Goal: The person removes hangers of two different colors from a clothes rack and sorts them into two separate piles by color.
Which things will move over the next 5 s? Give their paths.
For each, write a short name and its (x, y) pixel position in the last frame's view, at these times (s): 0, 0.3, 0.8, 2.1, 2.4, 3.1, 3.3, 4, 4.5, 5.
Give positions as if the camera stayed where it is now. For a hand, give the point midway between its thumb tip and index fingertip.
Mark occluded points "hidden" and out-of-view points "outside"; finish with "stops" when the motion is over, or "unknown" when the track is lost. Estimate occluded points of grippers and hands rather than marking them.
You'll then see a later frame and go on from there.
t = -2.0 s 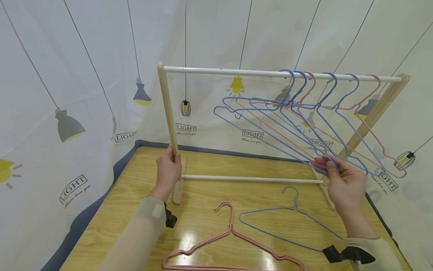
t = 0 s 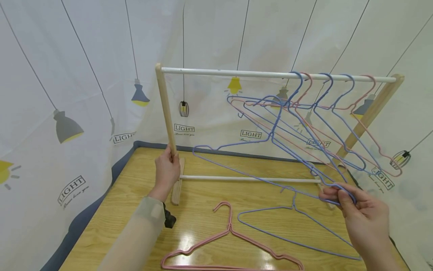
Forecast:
blue notched wire hanger: (271, 158) (272, 167) (278, 184) (293, 217) (293, 222) stops
right hand: (328, 184) (327, 193) (331, 206) (343, 231) (342, 232) (349, 217) (347, 205) (352, 168) (330, 166) (324, 165)

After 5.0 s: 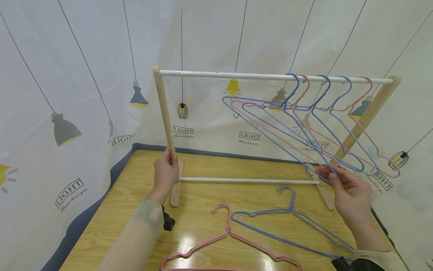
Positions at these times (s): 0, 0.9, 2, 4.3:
blue hanger with small hooks: (283, 126) (281, 124) (277, 143) (295, 227)
right hand: (322, 166) (336, 157) (344, 176) (351, 243)

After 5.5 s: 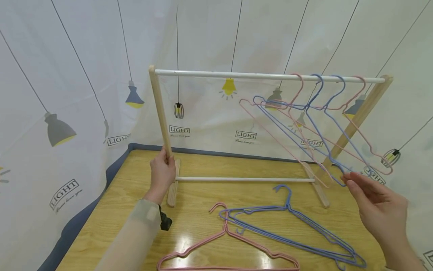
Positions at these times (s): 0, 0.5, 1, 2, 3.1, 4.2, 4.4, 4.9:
light pink wire hanger: (286, 128) (286, 128) (281, 128) (292, 112) (262, 187) (228, 246) (226, 246) (223, 244)
right hand: (343, 177) (315, 167) (305, 166) (331, 154) (318, 209) (285, 246) (280, 245) (276, 238)

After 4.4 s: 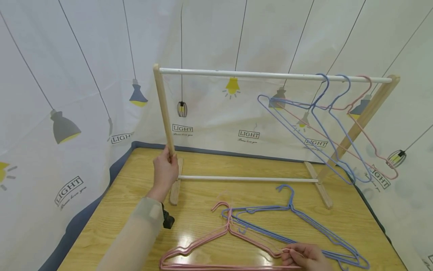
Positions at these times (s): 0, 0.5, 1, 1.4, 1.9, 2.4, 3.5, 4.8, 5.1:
blue notched wire hanger: (309, 129) (309, 129) (309, 129) (309, 129) (309, 129) (305, 128) (319, 126) (303, 204) (303, 217)
right hand: (282, 245) (279, 238) (311, 212) (344, 182) (343, 169) (329, 164) (361, 152) (356, 218) (353, 229)

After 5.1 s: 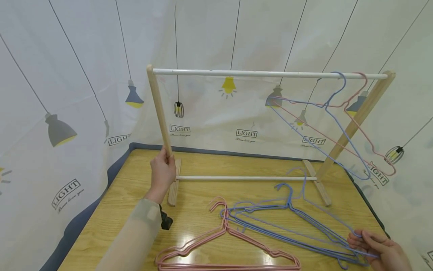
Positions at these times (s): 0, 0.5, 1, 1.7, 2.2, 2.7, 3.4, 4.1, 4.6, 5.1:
blue notched wire hanger: (300, 216) (291, 220) stops
light blue wire hanger: (322, 126) (322, 126) (322, 126) (322, 126) (322, 126) (318, 125) (333, 110) (324, 123) (310, 143) (299, 168)
right hand: (352, 227) (337, 231) (346, 222) (366, 186) (347, 159) (348, 155) (364, 148) (363, 159) (355, 174) (344, 193)

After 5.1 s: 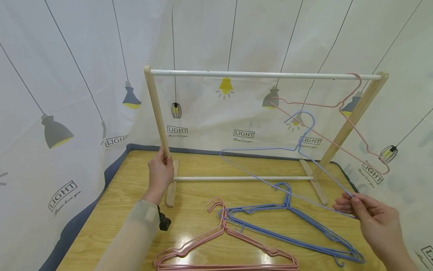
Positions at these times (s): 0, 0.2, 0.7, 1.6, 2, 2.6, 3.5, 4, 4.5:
light blue wire hanger: (296, 168) (292, 177) (288, 202) (288, 219) stops
pink notched wire hanger: (335, 126) (335, 126) (335, 126) (335, 126) (335, 126) (335, 126) (328, 126) (322, 128) (332, 118)
right hand: (340, 192) (337, 201) (329, 218) (336, 226) (354, 201) (382, 169) (362, 160) (365, 164) (378, 154)

